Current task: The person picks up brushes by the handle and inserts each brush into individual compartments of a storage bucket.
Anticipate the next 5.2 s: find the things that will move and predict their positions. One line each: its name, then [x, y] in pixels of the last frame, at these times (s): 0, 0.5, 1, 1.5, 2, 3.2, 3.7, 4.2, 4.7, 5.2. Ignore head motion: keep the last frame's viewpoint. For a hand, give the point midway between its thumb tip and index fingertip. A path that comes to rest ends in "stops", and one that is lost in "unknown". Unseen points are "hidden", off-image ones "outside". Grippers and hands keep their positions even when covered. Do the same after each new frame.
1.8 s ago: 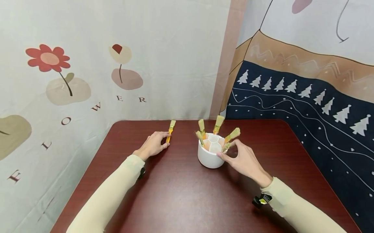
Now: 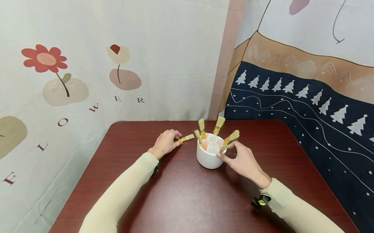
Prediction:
small paintbrush with orange-yellow handle: [182, 140] [182, 140] [182, 140] [179, 138] [177, 136] [180, 131] [185, 134] [190, 134] [191, 133] [197, 136]
left hand: [176, 140] [177, 141] [176, 141] [174, 139] [172, 136] [175, 131] [180, 132] [185, 133] [186, 132] [190, 135]
right hand: [217, 152] [219, 149] [215, 144] [214, 144] [214, 145] [213, 147] stops

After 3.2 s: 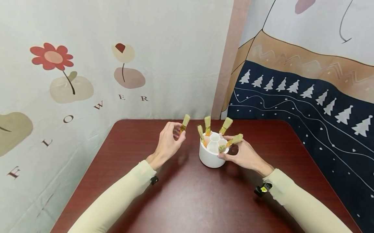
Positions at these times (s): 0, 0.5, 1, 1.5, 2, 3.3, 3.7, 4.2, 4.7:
small paintbrush with orange-yellow handle: [182, 129] [187, 132] [192, 132] [193, 131] [199, 134] [203, 141] [204, 142] [204, 143] [206, 146]
left hand: [178, 130] [182, 131] [187, 131] [188, 130] [193, 134] [198, 143] [198, 144] stops

